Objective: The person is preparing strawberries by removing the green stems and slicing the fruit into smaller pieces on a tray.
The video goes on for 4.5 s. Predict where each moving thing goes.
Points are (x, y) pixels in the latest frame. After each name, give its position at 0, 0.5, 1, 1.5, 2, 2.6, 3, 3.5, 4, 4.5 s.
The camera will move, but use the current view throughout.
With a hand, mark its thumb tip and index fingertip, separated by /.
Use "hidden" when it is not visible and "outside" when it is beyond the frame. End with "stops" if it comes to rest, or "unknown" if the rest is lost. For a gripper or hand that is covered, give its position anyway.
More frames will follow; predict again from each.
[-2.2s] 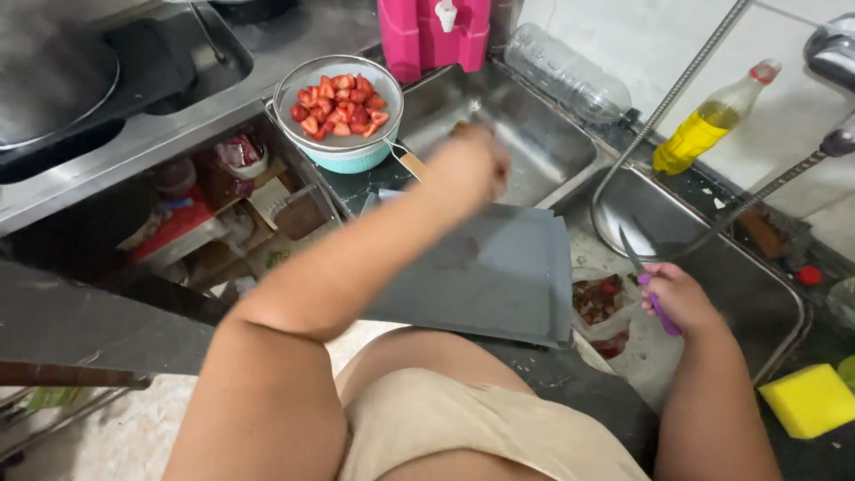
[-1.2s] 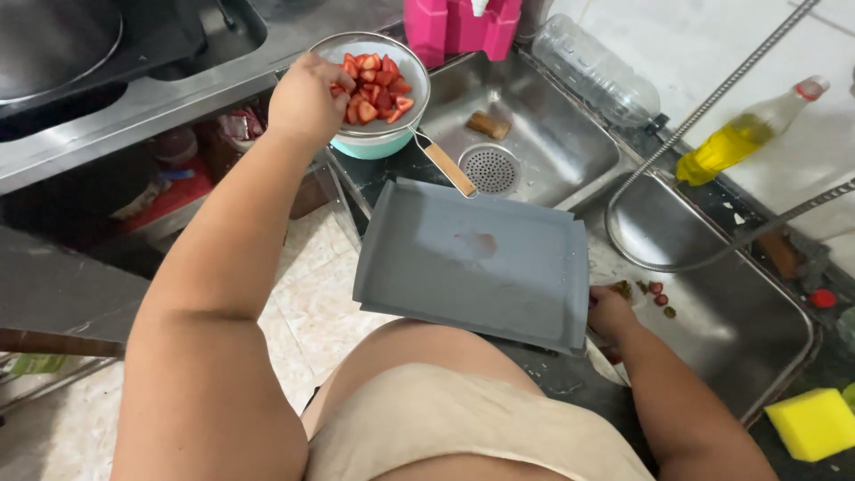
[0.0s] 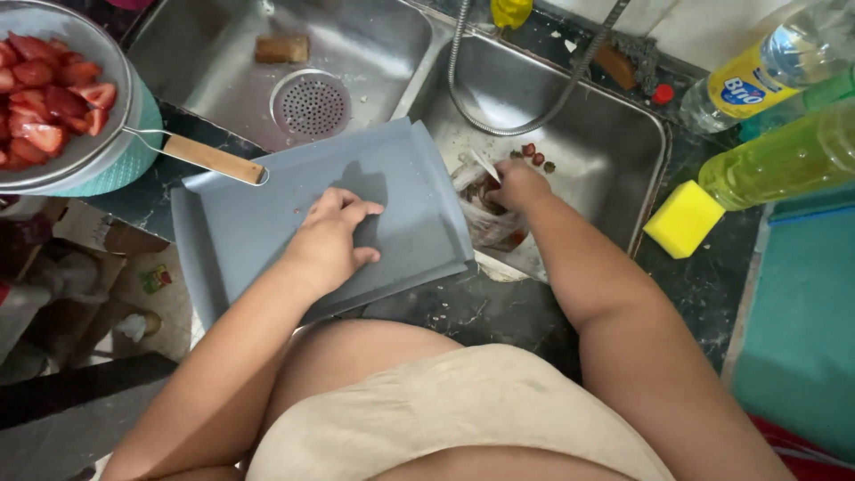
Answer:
purple-handled knife: (493, 174) (555, 158) (572, 130) (536, 133) (532, 133) (529, 131) (521, 136) (511, 141) (539, 164) (506, 161)
red strawberry: hidden (523, 165) (513, 136) (517, 137) (519, 146) (528, 138) (528, 133) (522, 141) (498, 153) (336, 212)
left hand: (374, 258)/(375, 216) (449, 223)/(447, 186) (519, 157)/(517, 132) (512, 153)/(518, 126) (512, 155)/(516, 133) (519, 145)/(514, 135) (530, 147)/(518, 130) (526, 159)/(516, 133) (497, 164)/(501, 138) (349, 224)/(338, 205)
right hand: (485, 196)/(496, 174) (526, 156)/(527, 152) (535, 147)/(545, 137) (520, 155)/(534, 151) (517, 163)/(540, 159) (515, 153)/(540, 160) (518, 150)/(537, 154) (519, 158)/(539, 181) (533, 156)/(545, 188) (514, 175)/(503, 146)

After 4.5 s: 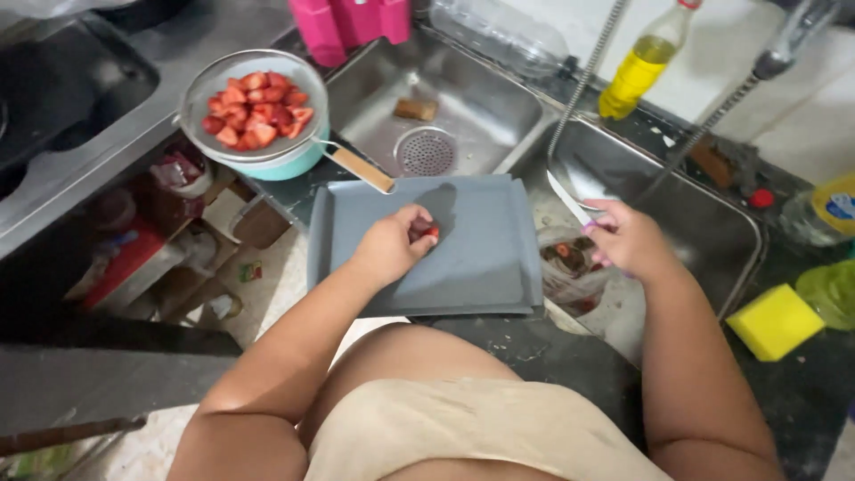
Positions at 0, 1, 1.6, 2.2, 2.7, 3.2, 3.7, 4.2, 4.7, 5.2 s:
purple-handled knife: (585, 220) (485, 268) (470, 266) (445, 270) (443, 270) (434, 265) (435, 268) (425, 267) (437, 279) (425, 273)
red strawberry: (427, 231) (403, 252) (404, 234) (412, 245) stops
left hand: (435, 243)/(431, 226) (408, 261)/(408, 236) (413, 242)/(405, 230) (416, 253)/(412, 243) (417, 251)/(411, 241) (417, 250)/(410, 239) (416, 250)/(406, 240) stops
right hand: (591, 233)/(585, 207) (511, 290)/(495, 264) (489, 292)/(478, 263) (465, 296)/(450, 267) (462, 294)/(446, 265) (459, 296)/(436, 270) (455, 297)/(438, 271) (448, 295)/(425, 268) (458, 305)/(439, 280) (444, 296)/(424, 271)

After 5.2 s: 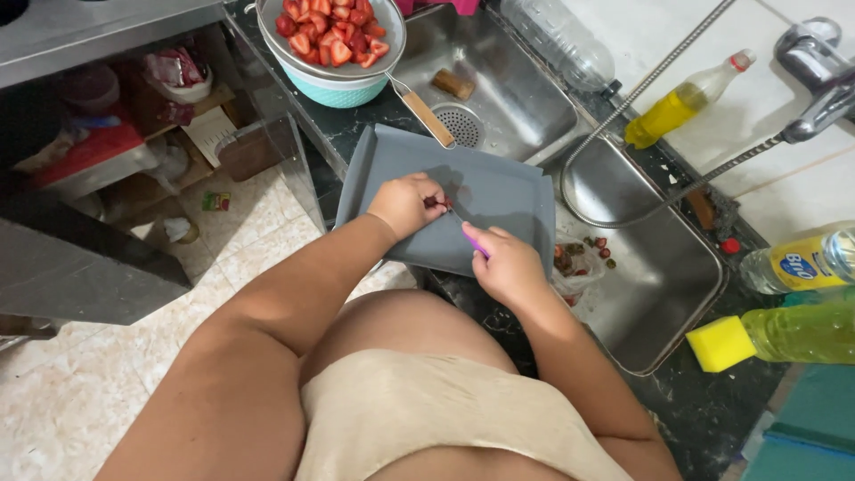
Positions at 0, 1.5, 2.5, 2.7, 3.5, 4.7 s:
purple-handled knife: (465, 230) (604, 248) hidden hidden (654, 223) (670, 221)
red strawberry: (441, 203) (320, 0) hidden hidden hidden hidden
red strawberry: hidden hidden hidden hidden (622, 234) (628, 206)
left hand: (447, 209)/(439, 201) (338, 19)/outside (445, 257)/(442, 234) (446, 256)/(444, 233) (511, 252)/(507, 231) (614, 217)/(621, 200)
right hand: (478, 254)/(463, 228) (589, 260)/(591, 264) (555, 278)/(563, 268) (552, 291)/(567, 277) (621, 238)/(624, 226) (635, 216)/(656, 208)

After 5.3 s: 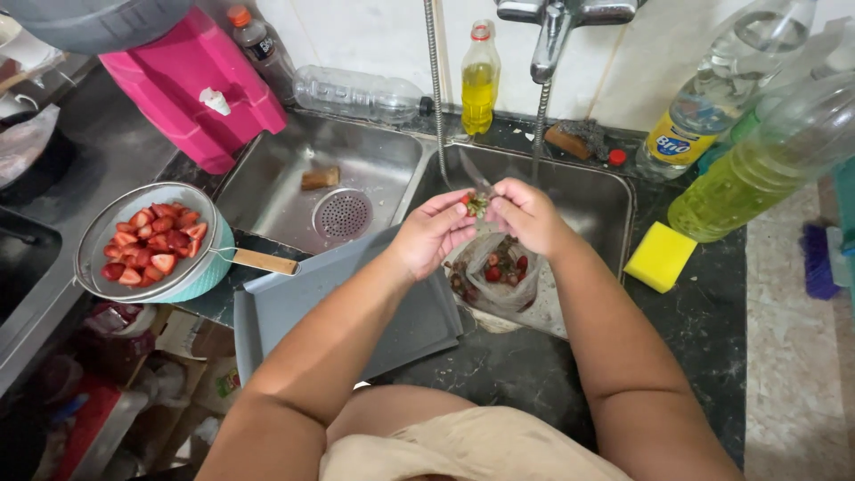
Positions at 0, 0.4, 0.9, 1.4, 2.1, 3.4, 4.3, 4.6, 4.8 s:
purple-handled knife: (486, 187) (480, 197) (477, 196) (473, 195) (493, 191) (358, 313) (343, 319) (344, 321) (349, 327)
red strawberry: (472, 203) (472, 208) (471, 206) (471, 203) (452, 209) (330, 306) stops
left hand: (467, 209)/(471, 194) (469, 217)/(469, 197) (475, 212)/(473, 194) (478, 209)/(471, 192) (449, 215)/(450, 196) (343, 310)/(330, 301) (342, 313)/(331, 306) stops
right hand: (494, 202)/(491, 207) (480, 218)/(499, 213) (474, 215)/(501, 216) (472, 206)/(487, 217) (486, 206)/(504, 211) (378, 329)/(353, 306) (372, 332)/(345, 319) (374, 336)/(346, 320) (375, 345)/(347, 327)

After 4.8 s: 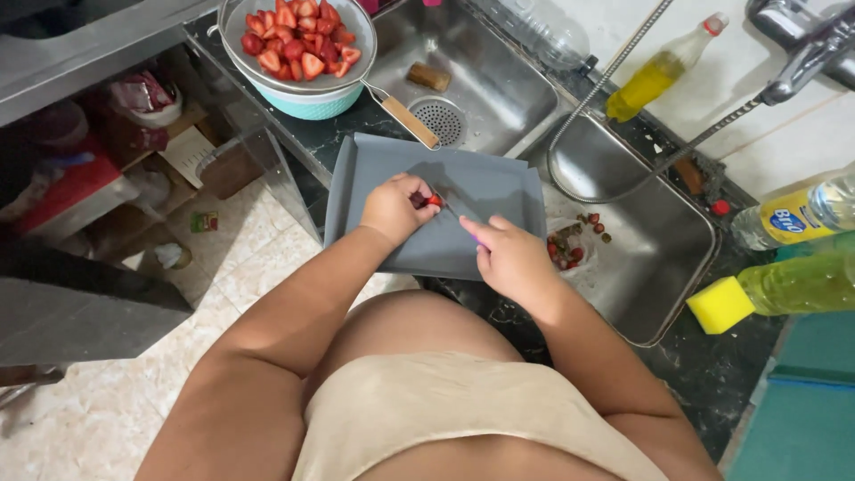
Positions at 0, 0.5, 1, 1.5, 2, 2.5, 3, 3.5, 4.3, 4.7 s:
purple-handled knife: (464, 223) (446, 213) (461, 220) (452, 228) (457, 227) (448, 227) (597, 205) (667, 209) hidden hidden
red strawberry: (432, 200) (431, 200) (432, 202) (435, 204) (434, 200) (433, 202) (444, 199) (488, 148) hidden hidden
left hand: (435, 210)/(425, 197) (435, 211)/(425, 198) (434, 212)/(424, 200) (434, 212)/(425, 202) (434, 211)/(425, 205) (430, 211)/(422, 203) (449, 213)/(448, 196) (483, 162)/(497, 157) outside (466, 199)/(477, 194)
right hand: (481, 251)/(461, 223) (464, 241)/(442, 216) (480, 251)/(458, 224) (469, 248)/(447, 223) (475, 248)/(455, 225) (472, 251)/(448, 229) (596, 221)/(604, 191) (656, 220)/(671, 202) (598, 223)/(601, 227) (565, 241)/(569, 236)

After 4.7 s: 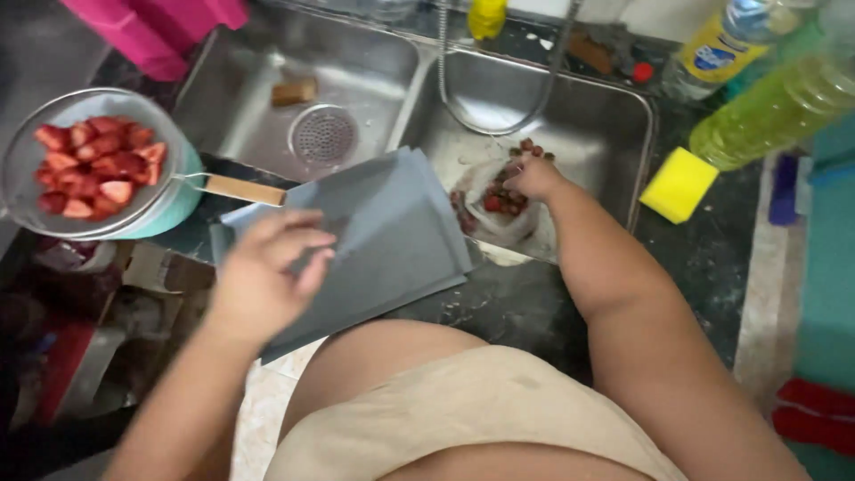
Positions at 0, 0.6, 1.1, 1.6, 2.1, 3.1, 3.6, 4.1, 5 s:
purple-handled knife: hidden hidden (525, 153) (513, 141) (507, 133) (499, 125) (495, 121) (492, 137) (517, 157)
red strawberry: hidden hidden (494, 175) (487, 149) (498, 146) (501, 139) (501, 140) (502, 143) (456, 178)
left hand: (319, 251)/(326, 242) (361, 278)/(356, 248) (500, 199)/(505, 163) (491, 150)/(486, 132) (499, 150)/(499, 126) (498, 153)/(485, 137) (499, 138)/(492, 131) (499, 149)/(493, 139) (451, 175)/(461, 163)
right hand: (503, 185)/(506, 176) (486, 208)/(489, 188) (495, 172)/(496, 159) (519, 134)/(508, 146) (490, 159)/(510, 152) (499, 150)/(503, 153) (509, 142)/(513, 158) (497, 152)/(509, 170) (517, 175)/(517, 145)

